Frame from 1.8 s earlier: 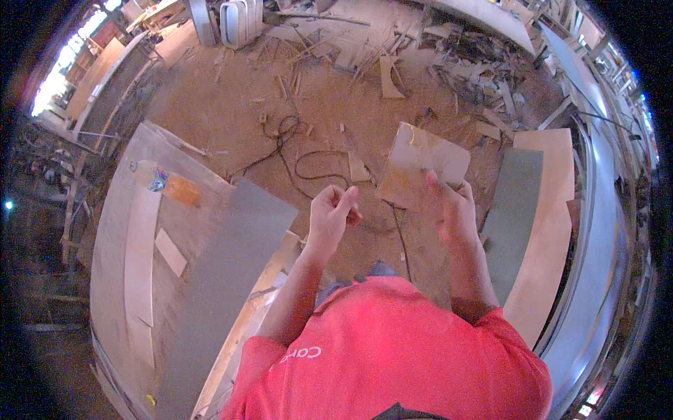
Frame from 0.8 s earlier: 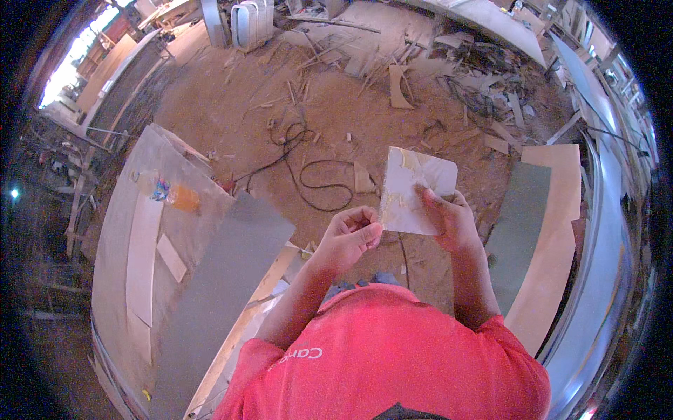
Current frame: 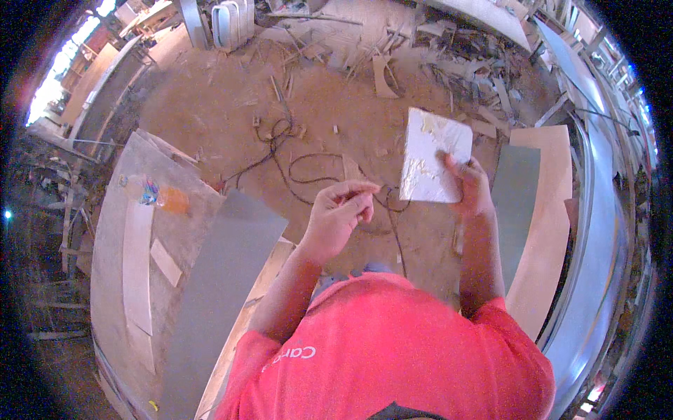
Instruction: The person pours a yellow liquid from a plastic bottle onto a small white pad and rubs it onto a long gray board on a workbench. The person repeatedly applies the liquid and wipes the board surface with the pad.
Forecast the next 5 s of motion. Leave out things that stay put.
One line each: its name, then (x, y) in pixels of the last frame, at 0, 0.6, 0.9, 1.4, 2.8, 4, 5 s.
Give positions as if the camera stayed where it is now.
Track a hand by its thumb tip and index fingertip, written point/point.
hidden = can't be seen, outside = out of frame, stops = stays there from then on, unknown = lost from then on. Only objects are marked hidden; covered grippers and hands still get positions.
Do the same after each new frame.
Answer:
small white square spreader pad: (434, 156) (433, 187) (434, 195) (439, 209) (448, 235) (449, 236) (464, 233)
left hand: (368, 192)/(364, 206) (398, 212)/(396, 216) (404, 222)/(398, 230) (366, 192)/(376, 201) (417, 257)/(409, 253) (416, 250)/(414, 245) (428, 254)/(419, 254)
right hand: (445, 159)/(438, 151) (439, 187)/(432, 180) (442, 194)/(432, 185) (448, 207)/(438, 196) (462, 245)/(454, 232) (467, 249)/(459, 237) (480, 239)/(473, 229)

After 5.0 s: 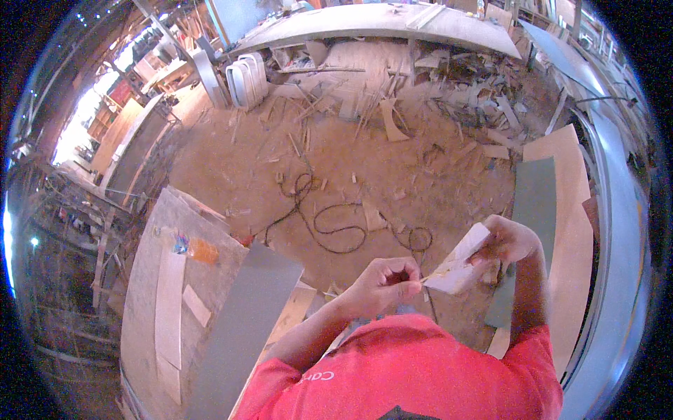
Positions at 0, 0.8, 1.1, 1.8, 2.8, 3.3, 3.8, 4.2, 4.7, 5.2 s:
small white square spreader pad: (460, 260) (456, 260) (460, 269) (468, 266) (435, 265) (461, 233) (440, 234) (452, 240) (474, 209) (447, 182)
left hand: (418, 285)/(412, 286) (416, 275)/(421, 265) (419, 287)/(415, 284) (410, 295)/(407, 303) (369, 235)/(367, 248) (355, 229)/(356, 224) (410, 233)/(410, 227) (425, 238)/(418, 242) (399, 200)/(396, 201) (424, 179)/(421, 185)
right hand: (475, 264)/(468, 255) (469, 263)/(468, 256) (476, 274)/(470, 259) (480, 269)/(472, 256) (447, 274)/(438, 266) (471, 228)/(468, 220) (449, 231)/(443, 225) (460, 235)/(453, 227) (482, 203)/(482, 200) (456, 176)/(448, 176)

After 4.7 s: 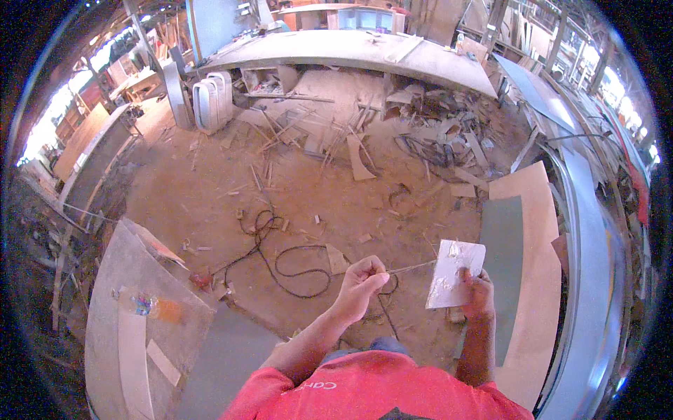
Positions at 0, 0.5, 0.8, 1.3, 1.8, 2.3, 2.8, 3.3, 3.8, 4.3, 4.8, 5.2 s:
small white square spreader pad: (456, 274) (431, 248) (441, 226) (445, 205) (444, 207) (446, 207) (461, 189) (462, 195) (464, 196) (466, 189) (453, 197) (461, 197)
left hand: (387, 278)/(383, 279) (410, 249)/(406, 254) (429, 220)/(425, 227) (432, 217)/(430, 215) (429, 217)/(425, 217) (434, 214)/(431, 216) (434, 207)/(435, 210) (446, 218)/(444, 218) (460, 216)/(456, 218) (447, 201)/(446, 203) (427, 202)/(425, 205) (445, 218)/(444, 217)
right hand: (466, 269)/(464, 263) (441, 243)/(432, 241) (449, 213)/(438, 213) (451, 199)/(443, 199) (450, 201)/(441, 199) (453, 196)/(446, 195) (468, 185)/(463, 183) (471, 192)/(461, 190) (473, 191)/(465, 190) (474, 184)/(468, 183) (464, 193)/(459, 191) (471, 195)/(464, 192)

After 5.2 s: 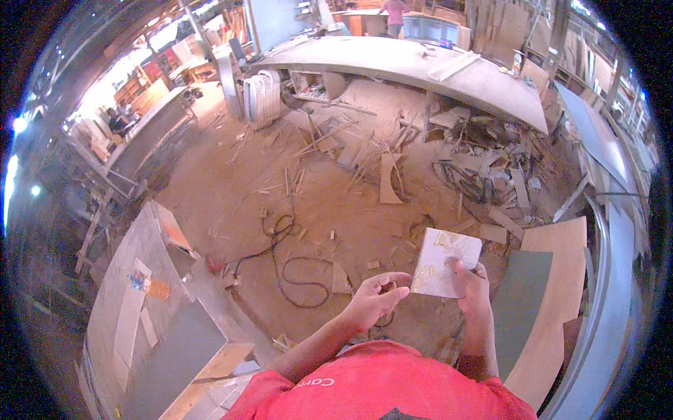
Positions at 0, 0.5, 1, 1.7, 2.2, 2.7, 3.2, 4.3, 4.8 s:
small white square spreader pad: (446, 264) (435, 273) (432, 278) (447, 285) (433, 288) (412, 295) (374, 337) (409, 347) (426, 341)
left hand: (404, 289)/(406, 286) (406, 301)/(400, 304) (409, 297)/(407, 295) (413, 303)/(411, 304) (398, 309)/(397, 307) (379, 320)/(378, 319) (329, 329)/(334, 325) (373, 344)/(370, 342) (389, 339)/(382, 341)
right hand: (457, 264)/(454, 257) (449, 267)/(441, 262) (444, 275)/(436, 273) (457, 287)/(449, 281) (443, 289)/(434, 286) (423, 293)/(415, 287) (384, 339)/(378, 330) (417, 356)/(415, 348) (430, 347)/(430, 340)

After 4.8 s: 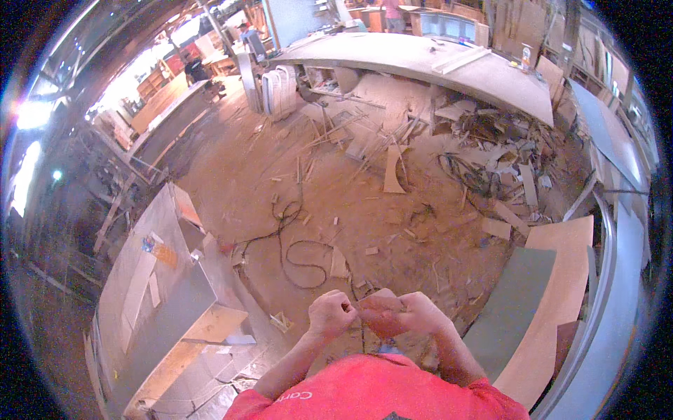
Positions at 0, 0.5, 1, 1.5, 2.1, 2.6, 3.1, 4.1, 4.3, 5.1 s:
small white square spreader pad: (383, 313) (351, 322) (269, 297) (210, 341) (188, 322) (178, 323) (168, 303) (189, 286) (209, 269) (237, 236)
plastic bottle of yellow liquid: (156, 248) (156, 248) (156, 248) (156, 248) (156, 248) (156, 248) (156, 248) (156, 248) (156, 248) (145, 256)
left hand: (351, 308)/(345, 309) (314, 326)/(309, 328) (263, 395)/(261, 395) (209, 375)/(213, 374) (179, 334)/(182, 333) (172, 323)/(174, 325) (160, 326)/(163, 330) (157, 311)/(157, 314) (151, 278)/(147, 279) (151, 252)/(145, 248)
right hand: (384, 319)/(389, 314) (359, 322)/(359, 317) (273, 298)/(274, 291) (208, 339)/(212, 334) (187, 322)/(191, 320) (176, 323)/(183, 320) (164, 301)/(171, 296) (186, 284)/(193, 278) (205, 269)/(216, 261) (237, 231)/(242, 230)

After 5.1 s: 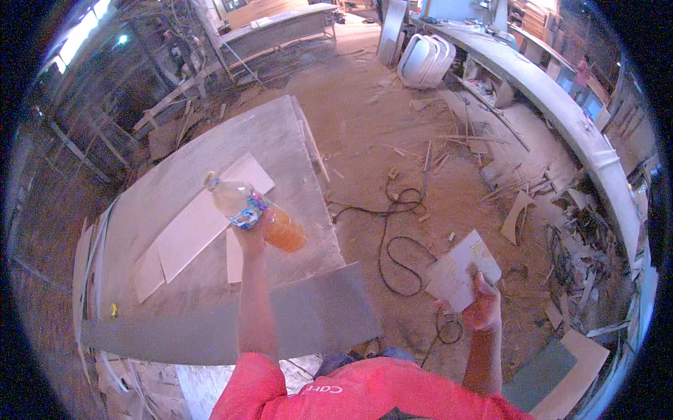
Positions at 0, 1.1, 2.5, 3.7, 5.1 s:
small white square spreader pad: (463, 272) (341, 309) (337, 309) (353, 299) (368, 275)
plastic bottle of yellow liquid: (256, 214) (238, 265) (250, 266) (282, 269) (261, 236)
left hand: (270, 210)/(254, 195) (241, 263)/(251, 247) (247, 266)/(257, 247) (280, 283)/(274, 252) (345, 353)/(340, 321)
right hand: (481, 274)/(464, 263) (348, 302)/(340, 291) (344, 299)/(336, 290) (358, 290)/(348, 276) (381, 284)/(361, 272)

